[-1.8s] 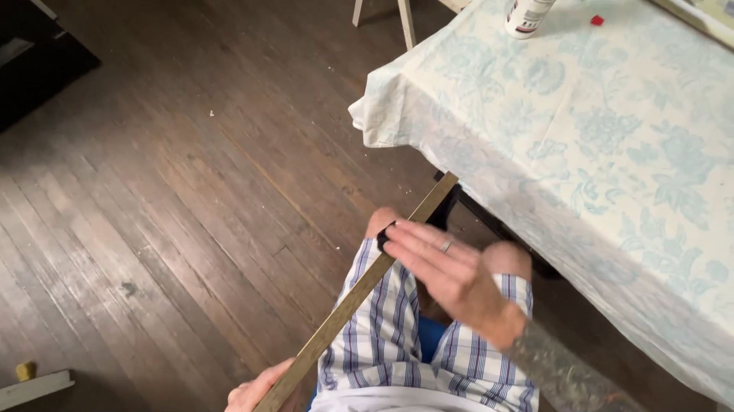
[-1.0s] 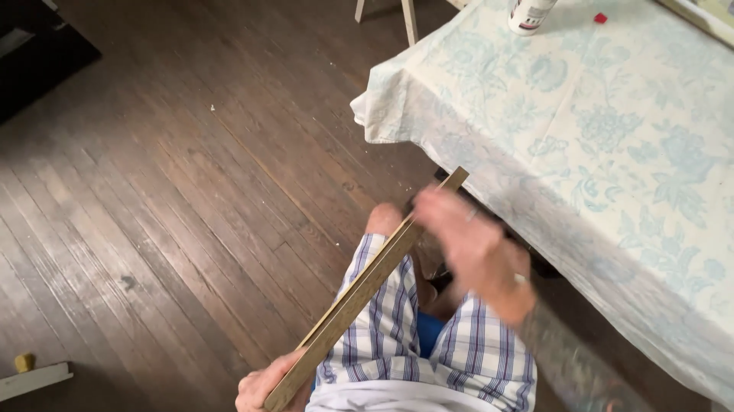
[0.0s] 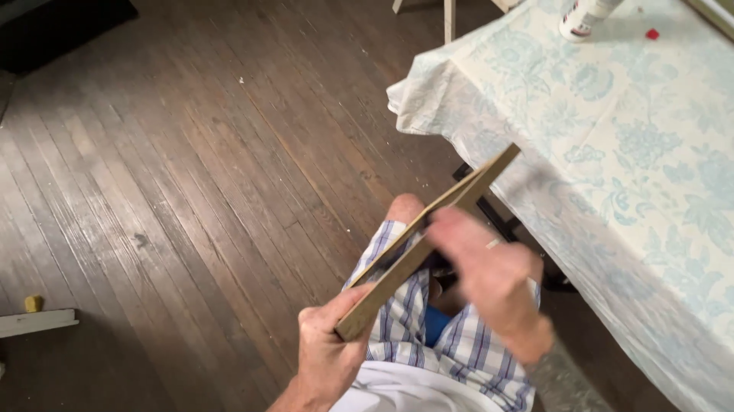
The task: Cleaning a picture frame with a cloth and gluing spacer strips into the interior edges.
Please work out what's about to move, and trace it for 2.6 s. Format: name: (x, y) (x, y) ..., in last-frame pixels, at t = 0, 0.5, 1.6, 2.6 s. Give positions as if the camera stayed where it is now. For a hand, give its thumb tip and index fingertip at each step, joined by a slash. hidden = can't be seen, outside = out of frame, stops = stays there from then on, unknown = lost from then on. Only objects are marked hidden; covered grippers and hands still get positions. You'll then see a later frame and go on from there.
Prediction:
dark wooden picture frame: (422, 243) (433, 212) (433, 221) (431, 226)
black cloth: (434, 235) (342, 307) (367, 322) (714, 327)
left hand: (379, 300)/(385, 286) (369, 306)/(382, 294) (373, 313)/(379, 276) (262, 248)/(286, 241)
right hand: (445, 255)/(422, 237) (384, 320)/(365, 299) (421, 286)/(391, 279) (673, 290)/(722, 252)

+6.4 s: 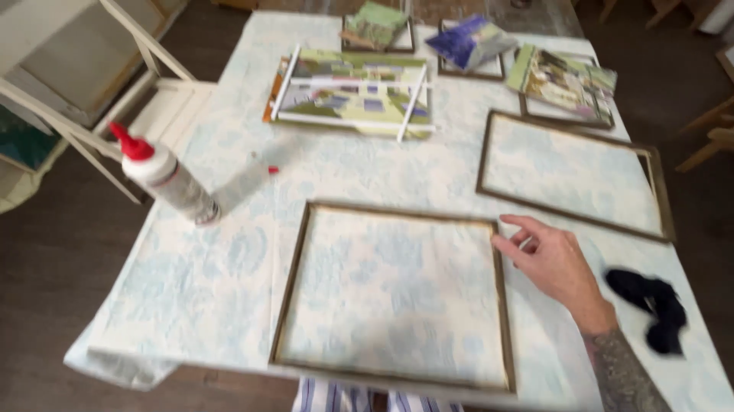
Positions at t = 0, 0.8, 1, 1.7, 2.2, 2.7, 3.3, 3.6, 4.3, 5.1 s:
short white spacer strip: (286, 82) (291, 69) (289, 73) (325, 84) (369, 122) (371, 182) (371, 187) (308, 206) (281, 273) (296, 273)
short white spacer strip: (412, 103) (415, 99) (412, 104) (393, 41) (377, 58) (406, 89) (428, 151) (508, 205) (518, 300) (501, 296)
long white spacer strip: (358, 84) (358, 84) (358, 84) (358, 84) (348, 81) (363, 121) (376, 178) (385, 184) stops
long white spacer strip: (353, 122) (353, 122) (353, 122) (353, 122) (360, 122) (376, 181) (377, 201) stops
right hand: (496, 240)/(500, 215) (418, 95)/(424, 89) (417, 97)/(426, 94) (393, 76)/(402, 66) (391, 81)/(388, 77) (419, 125)/(419, 123) (442, 186)/(439, 177) (522, 242)/(511, 232) (504, 291)/(513, 281) (492, 286)/(502, 262)

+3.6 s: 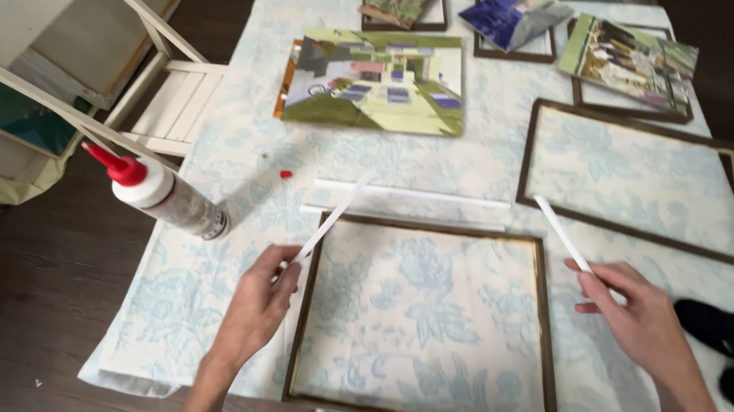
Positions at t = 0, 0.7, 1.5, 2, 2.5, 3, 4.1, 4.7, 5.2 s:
short white spacer strip: (325, 227) (298, 301) (314, 303) (313, 298) (314, 300) (319, 302) (326, 288) (350, 280) (282, 292)
short white spacer strip: (573, 250) (579, 365) (555, 354) (540, 353) (539, 353) (602, 370) (649, 347) stops
long white spacer strip: (413, 193) (413, 193) (413, 193) (413, 193) (413, 193) (413, 193) (396, 188) (477, 337) outside
left hand: (299, 269)/(310, 259) (297, 334)/(292, 316) (313, 333)/(309, 307) (314, 323)/(303, 312) (309, 321)/(303, 316) (312, 324)/(311, 312) (331, 314)/(322, 306) (337, 312)/(334, 302) (260, 321)/(260, 303)
right hand: (581, 282)/(566, 266) (554, 335)/(564, 321) (538, 325)/(551, 297) (536, 321)/(543, 298) (538, 322)/(543, 299) (596, 335)/(602, 314) (462, 201)/(461, 193) (608, 358)/(613, 366) outside

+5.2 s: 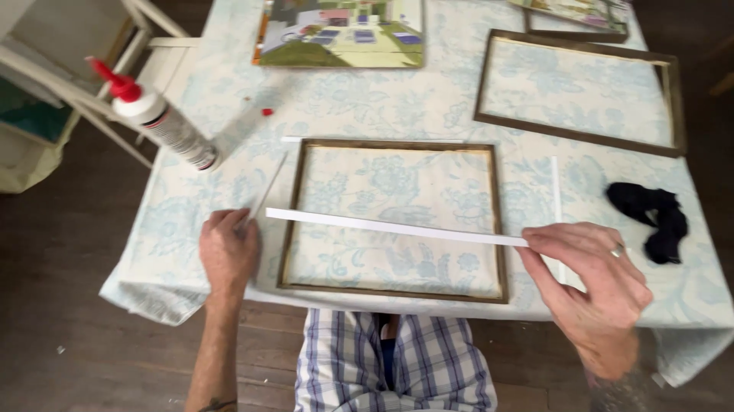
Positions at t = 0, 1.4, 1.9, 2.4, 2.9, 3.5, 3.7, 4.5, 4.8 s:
white glue bottle with red nozzle: (165, 126) (165, 126) (147, 177) (272, 225) (382, 267) (224, 396) (241, 382) (235, 381) (240, 378)
short white spacer strip: (262, 197) (239, 220) stops
long white spacer strip: (396, 228) (106, 386) outside outside (96, 392) (171, 336) (177, 323) (184, 317) (189, 314)
left hand: (245, 222)/(244, 209) outside/(146, 368) outside/(102, 385) outside/(120, 377) (97, 411)/(108, 373) (167, 335)/(187, 298) (173, 321)/(192, 285) (179, 313)/(196, 278) (185, 309)/(199, 274)
right hand: (514, 238)/(533, 239) (221, 143)/(157, 156) (135, 159)/(147, 140) unknown

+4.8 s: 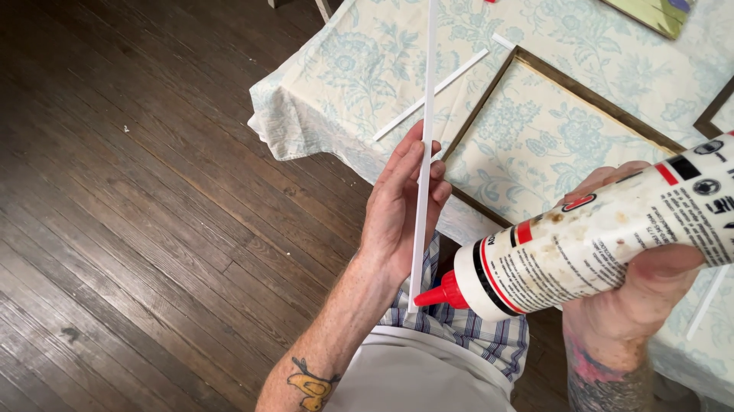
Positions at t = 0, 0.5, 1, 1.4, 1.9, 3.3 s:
white glue bottle with red nozzle: (591, 238) (599, 226) (611, 212) (629, 196) (672, 168) outside
long white spacer strip: (427, 154) (434, 156) (438, 157) (446, 161) (463, 165) (483, 189)
left hand: (420, 147)/(427, 123) (427, 150)/(434, 126) (429, 158)/(437, 131) (438, 165)/(446, 138) (450, 179)/(462, 153) (471, 204)/(483, 179)
right hand: (677, 257)/(614, 180) (696, 240)/(632, 166) (712, 222)/(656, 148) outside/(677, 136) outside/(730, 121) outside

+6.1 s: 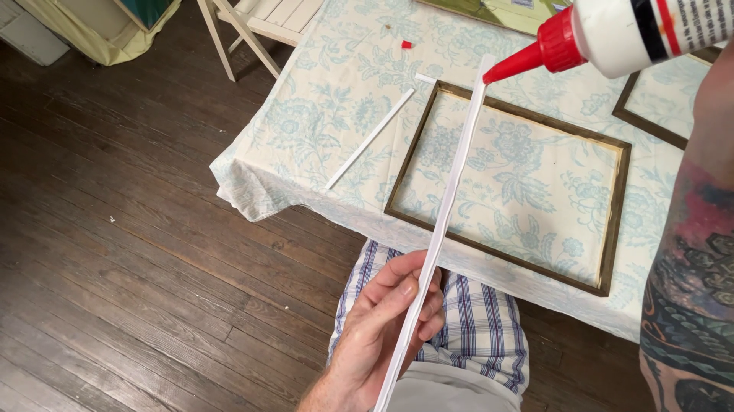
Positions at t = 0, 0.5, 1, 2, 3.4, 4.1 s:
white glue bottle with red nozzle: hidden hidden outside (609, 24) hidden hidden
long white spacer strip: (438, 238) (439, 241) (337, 191) (467, 129) (484, 257) (489, 231)
left hand: (414, 285)/(429, 258) (417, 289)/(433, 261) (325, 247)/(331, 221) (408, 145)/(423, 142) (409, 226)/(430, 167) (399, 195)/(435, 172)

